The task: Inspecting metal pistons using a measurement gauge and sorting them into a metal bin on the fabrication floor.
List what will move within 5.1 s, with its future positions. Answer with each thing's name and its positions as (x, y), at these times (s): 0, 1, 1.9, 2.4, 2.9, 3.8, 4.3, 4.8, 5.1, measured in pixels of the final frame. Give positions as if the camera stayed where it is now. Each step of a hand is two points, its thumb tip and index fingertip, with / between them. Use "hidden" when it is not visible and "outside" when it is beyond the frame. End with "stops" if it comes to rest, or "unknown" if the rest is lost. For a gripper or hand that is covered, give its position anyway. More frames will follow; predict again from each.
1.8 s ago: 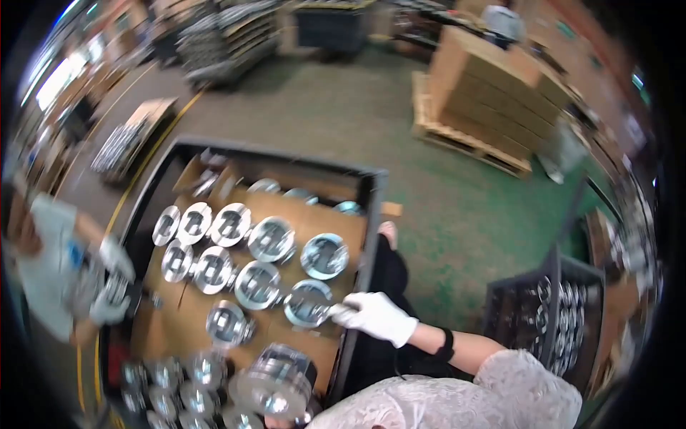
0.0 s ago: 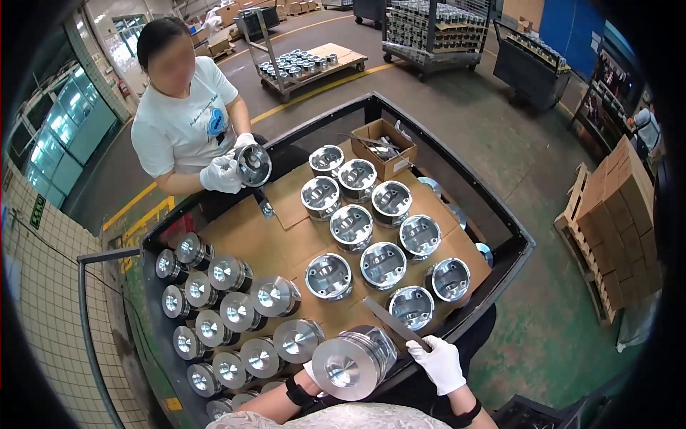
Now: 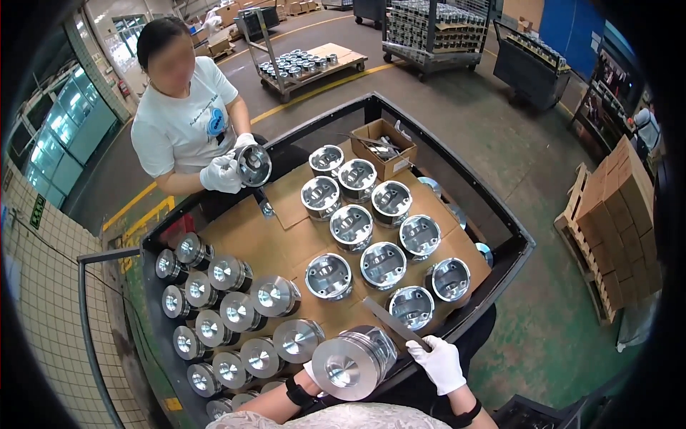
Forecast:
flat metal file: (397, 325) (401, 326) (403, 327) (402, 326) (400, 326) (413, 327) (389, 358) (389, 362) (373, 362)
metal piston: hidden hidden (358, 363) (355, 362) (354, 364) (358, 370) (360, 391) stops
right hand: (406, 345)/(417, 346) (410, 345)/(422, 345) (416, 348)/(425, 352) (412, 345)/(424, 348) (412, 347)/(425, 350) (432, 332)/(447, 324) (418, 359)/(430, 342) (417, 362)/(432, 345) (403, 356)/(417, 340)

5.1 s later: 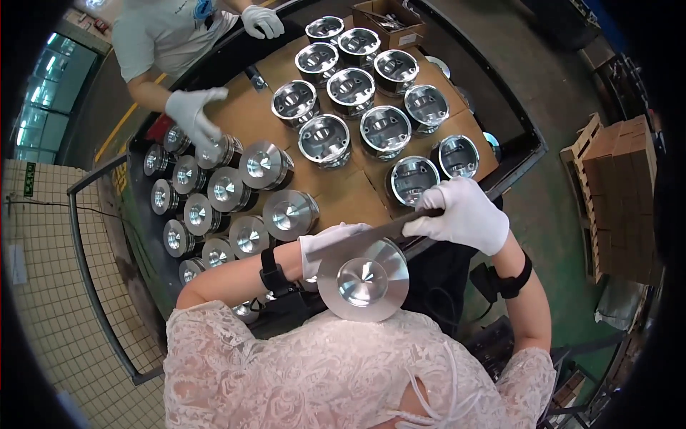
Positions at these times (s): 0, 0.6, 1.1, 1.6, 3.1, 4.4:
flat metal file: (375, 235) (432, 18) (411, 26) hidden hidden hidden
metal piston: (363, 278) (336, 218) (364, 186) (382, 191) (434, 218) (467, 238)
left hand: (368, 253)/(381, 251) (333, 196)/(356, 191) (328, 154)/(351, 151) (340, 147)/(364, 150) (418, 185)/(438, 191) (475, 213)/(473, 204)
right hand: (409, 230)/(425, 213) (445, 28)/(461, 40) (419, 26)/(423, 15) (401, 137)/(393, 120) (516, 213)/(528, 195) (467, 253)/(477, 224)

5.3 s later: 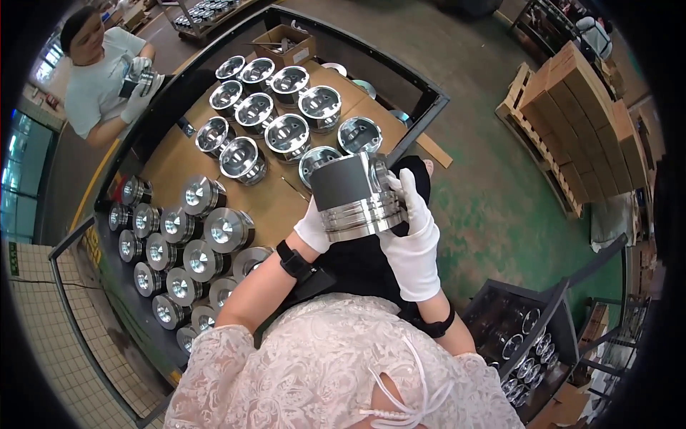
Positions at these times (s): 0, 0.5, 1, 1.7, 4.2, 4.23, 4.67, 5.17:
metal piston: (357, 196) (374, 211) (268, 221) (282, 201) stops
metal piston: (203, 196) (203, 196) (203, 196) (203, 196) (417, 220) (418, 215) (397, 199) (349, 202)
left hand: (335, 167)/(369, 166) (357, 256)/(336, 174) (256, 222)/(266, 203) (281, 199)/(272, 190) (391, 162)/(407, 180) (391, 157)/(407, 179) (369, 160)/(377, 156) (319, 183)/(339, 165)
right hand: (378, 222)/(401, 172) (402, 174)/(384, 174) (320, 211)/(312, 195) (332, 211)/(321, 203) (445, 248)/(416, 227) (436, 245)/(407, 223) (404, 203)/(383, 189) (359, 222)/(334, 200)

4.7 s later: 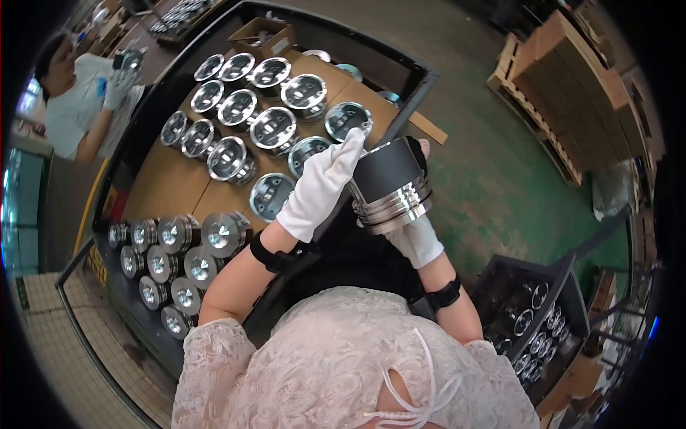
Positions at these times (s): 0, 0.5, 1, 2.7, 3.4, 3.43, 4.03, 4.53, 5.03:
metal piston: (390, 186) (341, 195) (331, 183) (174, 191) (182, 179) stops
metal piston: (226, 234) (226, 234) (226, 234) (226, 234) (226, 234) (226, 234) (223, 228) (334, 209) (477, 221)
left hand: (356, 148)/(365, 142) (308, 177)/(326, 157) (307, 190)/(313, 177) (182, 186)/(179, 187) (205, 190)/(189, 177) (211, 193)/(191, 178) (240, 235)/(197, 208) (332, 245)/(309, 148) (404, 205)/(408, 209)
right hand: (398, 188)/(375, 176) (353, 214)/(327, 192) (348, 202)/(361, 146) (307, 218)/(296, 198) (315, 222)/(300, 212) (316, 221)/(301, 211) (306, 219)/(291, 209) (363, 165)/(337, 166) (521, 218)/(506, 211)

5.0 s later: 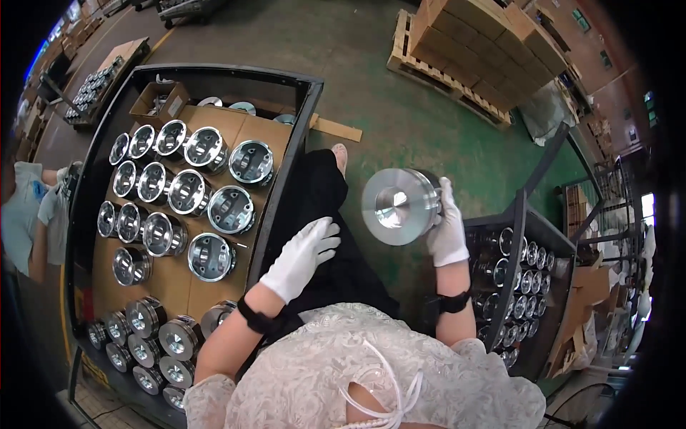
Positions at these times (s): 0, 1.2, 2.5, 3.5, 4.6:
metal piston: (401, 206) (319, 202) (331, 222) (337, 212) (167, 284)
left hand: (321, 222)/(331, 222) (276, 182)/(302, 183) (309, 198)/(305, 198) (339, 243)/(285, 183) (157, 285)/(154, 279)
right hand: (446, 185)/(427, 185) (353, 254)/(366, 194) (345, 223)/(316, 216) (359, 189)/(336, 170) (269, 254)/(256, 254)

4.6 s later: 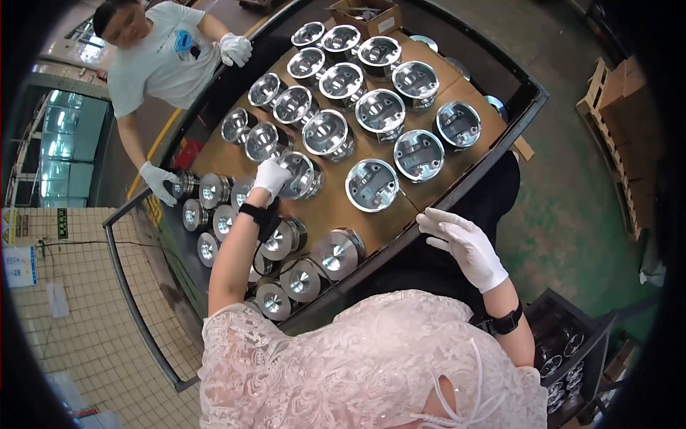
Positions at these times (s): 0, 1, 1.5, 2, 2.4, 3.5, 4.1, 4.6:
metal piston: (339, 253) (340, 251) (429, 261) (517, 245) (511, 240) (534, 236) (516, 222) (546, 231)
left hand: (286, 171)/(284, 164) (331, 260)/(343, 223) (395, 273)/(450, 226) (499, 220)/(509, 222) (503, 206)/(509, 218) (531, 190)/(518, 201) (486, 190)/(505, 200) (514, 251)/(514, 173)
right hand: (447, 223)/(427, 211) (443, 230)/(421, 223) (455, 191)/(419, 195) (523, 217)/(522, 202) (545, 239)/(525, 220) (513, 247)/(509, 216) (508, 244)/(548, 213) (541, 237)/(545, 206)

